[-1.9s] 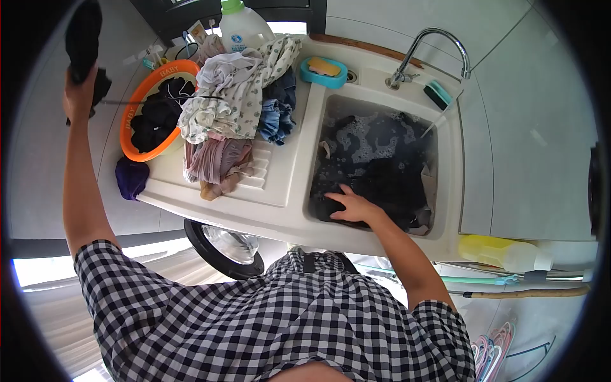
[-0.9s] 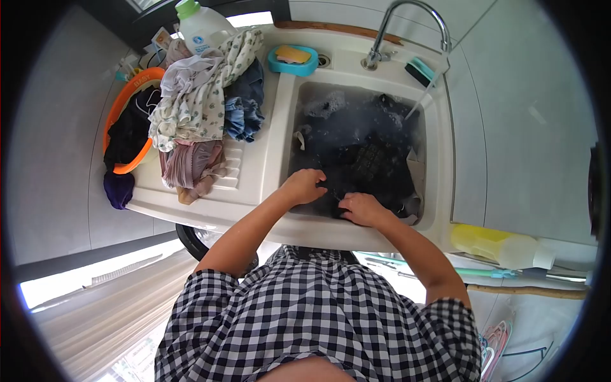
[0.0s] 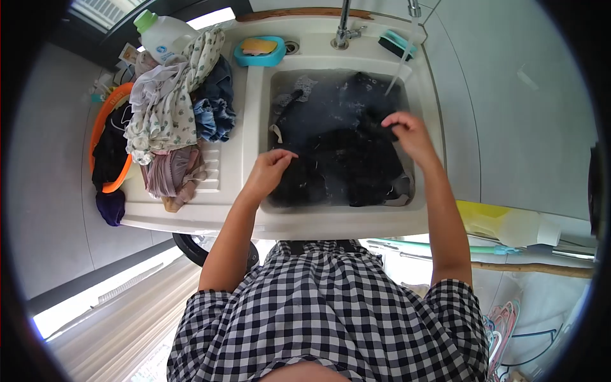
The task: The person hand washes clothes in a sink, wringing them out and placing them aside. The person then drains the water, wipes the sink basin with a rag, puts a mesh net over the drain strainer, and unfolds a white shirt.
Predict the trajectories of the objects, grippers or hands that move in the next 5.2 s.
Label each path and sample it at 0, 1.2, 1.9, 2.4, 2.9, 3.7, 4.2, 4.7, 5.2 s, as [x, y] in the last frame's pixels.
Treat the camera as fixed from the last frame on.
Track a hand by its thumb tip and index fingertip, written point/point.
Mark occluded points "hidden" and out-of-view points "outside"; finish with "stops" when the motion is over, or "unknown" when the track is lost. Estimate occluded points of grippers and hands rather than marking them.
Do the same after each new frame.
small black garment: [380, 131] [364, 117] [405, 81] [357, 118] [349, 134] [337, 144] [334, 138] [106, 106] [108, 145]
grey knit garment: [403, 154] [403, 154] [403, 154] [403, 154] [403, 154] [403, 154] [403, 154] [394, 174] [433, 132]
black garment with thin white cord: [329, 172] [346, 169] [337, 155] [323, 161] [312, 171] stops
left hand: [292, 160]/[296, 160] [347, 196]/[351, 188] [292, 159]/[298, 163] [282, 152]/[272, 142] [314, 125]/[332, 149] [316, 132]/[364, 137] [342, 159]/[331, 152] [122, 122]/[119, 122] [118, 126]/[98, 127]
right hand: [395, 127]/[386, 125] [362, 140]/[360, 134] [444, 60]/[432, 49] [352, 123]/[353, 117] [348, 143]/[348, 135] [363, 113]/[334, 104] [325, 121]/[320, 117] [382, 167]/[395, 148] [483, 99]/[483, 87]

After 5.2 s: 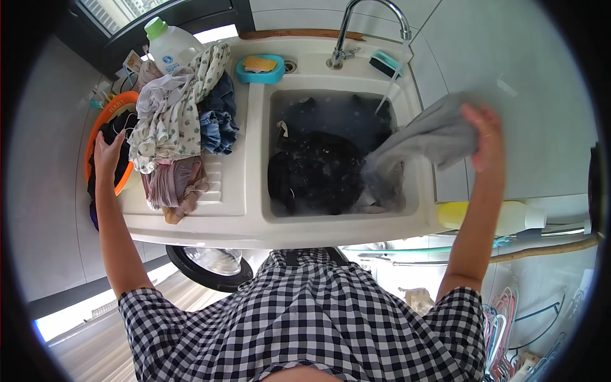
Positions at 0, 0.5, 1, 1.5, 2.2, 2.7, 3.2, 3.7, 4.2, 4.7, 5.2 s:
grey knit garment: [425, 138] [441, 76] [343, 138] [335, 146] [327, 16] [324, 108] [324, 151] [346, 132] [334, 116] [252, 69] [140, 89]
small light grey garment: [374, 202] [374, 202] [374, 202] [374, 202] [374, 202] [374, 202] [374, 202] [374, 202] [374, 202] [374, 202] [377, 184]
left hand: [121, 131]/[99, 131] [323, 152]/[299, 97] [313, 150]/[319, 131] [327, 158]/[325, 147] outside [287, 117]/[310, 139] [290, 133]/[331, 143] [307, 123]/[338, 99] [350, 140]/[332, 130] [250, 98]/[226, 87] [150, 105]/[123, 96]
right hand: [465, 107]/[465, 98] [498, 54]/[494, 27] [361, 139]/[365, 127] [340, 136]/[339, 141] [326, 121]/[325, 104] [336, 93]/[330, 75] [338, 111]/[323, 106] [361, 115]/[338, 106] [319, 84]/[321, 87] [347, 102]/[348, 100] [378, 179]/[375, 173]

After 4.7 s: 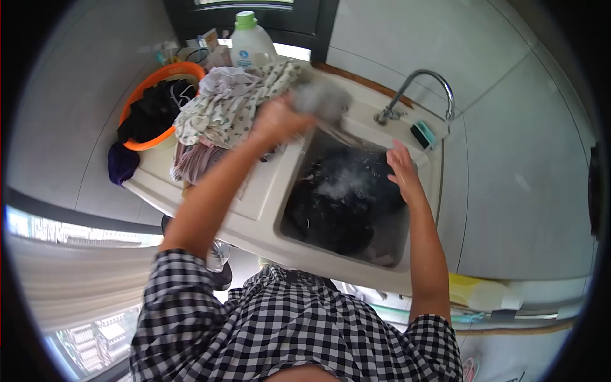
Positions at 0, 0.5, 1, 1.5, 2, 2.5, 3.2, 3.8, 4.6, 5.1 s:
grey knit garment: [320, 99] [211, 68] [192, 79] stops
small light grey garment: [384, 254] [384, 236] [400, 178] [364, 184] [342, 186] [313, 179] [160, 91] stops
black shorts with white drawstring: hidden hidden hidden hidden hidden hidden [342, 207] [351, 200] [360, 210] [383, 184]
left hand: [311, 124]/[292, 104] [216, 87]/[195, 66] [365, 146]/[366, 156] [364, 158]/[369, 164] [348, 157]/[357, 172] [299, 143]/[301, 144] [266, 119]/[264, 106] [341, 220]/[329, 196] [338, 199]/[331, 189] [343, 167]/[336, 153]
right hand: [385, 158]/[385, 156] [386, 233]/[384, 227] [414, 191]/[410, 165] [407, 178]/[389, 166] [333, 182]/[341, 177] [337, 172]/[325, 170] [373, 220]/[375, 213] [361, 186]/[369, 175] [394, 212]/[397, 204] [439, 188]/[436, 180]

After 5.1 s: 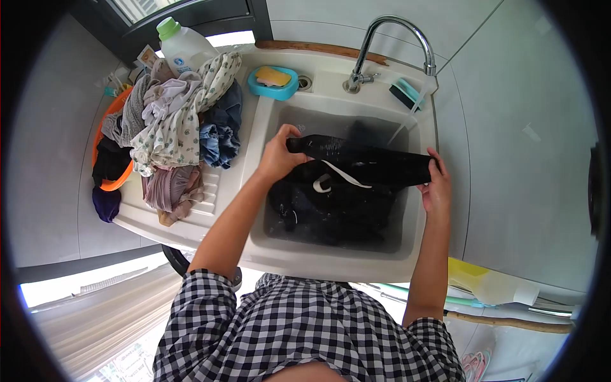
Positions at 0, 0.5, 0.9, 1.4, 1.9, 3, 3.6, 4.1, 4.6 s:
black shorts with white drawstring: [358, 167] [335, 181] [341, 183] [354, 168] hidden [435, 104] [381, 142] [362, 147] [334, 158]
left hand: [307, 156]/[295, 141] [304, 189]/[301, 169] [303, 181]/[298, 162] [302, 128]/[297, 108] unknown
right hand: [430, 161]/[427, 150] [361, 196]/[362, 174] [375, 191]/[376, 175] [457, 142]/[452, 126] unknown

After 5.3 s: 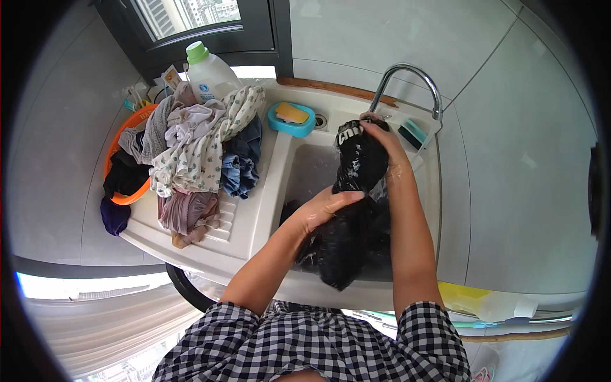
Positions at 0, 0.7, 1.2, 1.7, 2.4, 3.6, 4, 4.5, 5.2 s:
black shorts with white drawstring: [353, 196] [362, 167] [352, 179] [366, 205] [318, 214] [121, 165] stops
plain black garment: hidden hidden hidden hidden hidden [424, 186] [368, 189] [357, 182] [360, 202]
left hand: [361, 193]/[367, 192] [323, 177]/[361, 180] [328, 164]/[322, 146] [392, 247]/[397, 244] [306, 203]/[310, 199] [343, 215]/[341, 187] [322, 158]/[325, 156] [319, 155]/[310, 136] [308, 188]/[311, 177]
right hand: [365, 123]/[361, 117] [366, 107]/[380, 100] [396, 181]/[396, 177] [364, 193]/[354, 185] [337, 196]/[331, 201] [482, 154]/[459, 143] [425, 192]/[430, 172] [420, 184]/[434, 168] [411, 186]/[413, 179]

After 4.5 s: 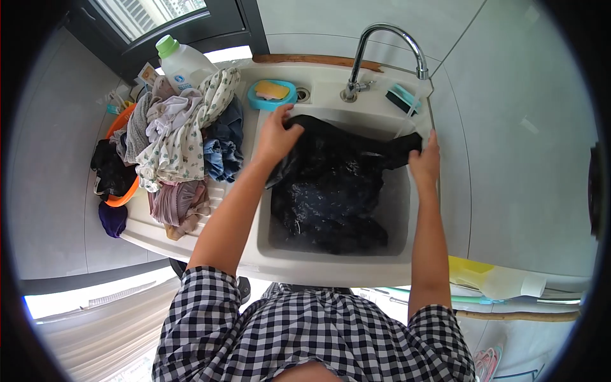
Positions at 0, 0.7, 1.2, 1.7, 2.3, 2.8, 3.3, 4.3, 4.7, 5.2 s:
plain black garment: [344, 153] [350, 174] [322, 158] [340, 163] [342, 175] [382, 100] [392, 104] [442, 102] [302, 132] [336, 206]
left hand: [299, 128]/[288, 110] [294, 164]/[298, 153] [293, 129]/[290, 118] [295, 143]/[283, 129] [297, 163]/[298, 151] [245, 4]/[256, 4] outside unknown
right hand: [414, 150]/[427, 133] [405, 153]/[406, 146] [340, 178]/[342, 164] [392, 168]/[396, 161] [381, 203]/[377, 189] [511, 94]/[510, 82] [527, 106]/[526, 86] [354, 174]/[366, 137] [409, 112]/[406, 95] [338, 205]/[321, 179]

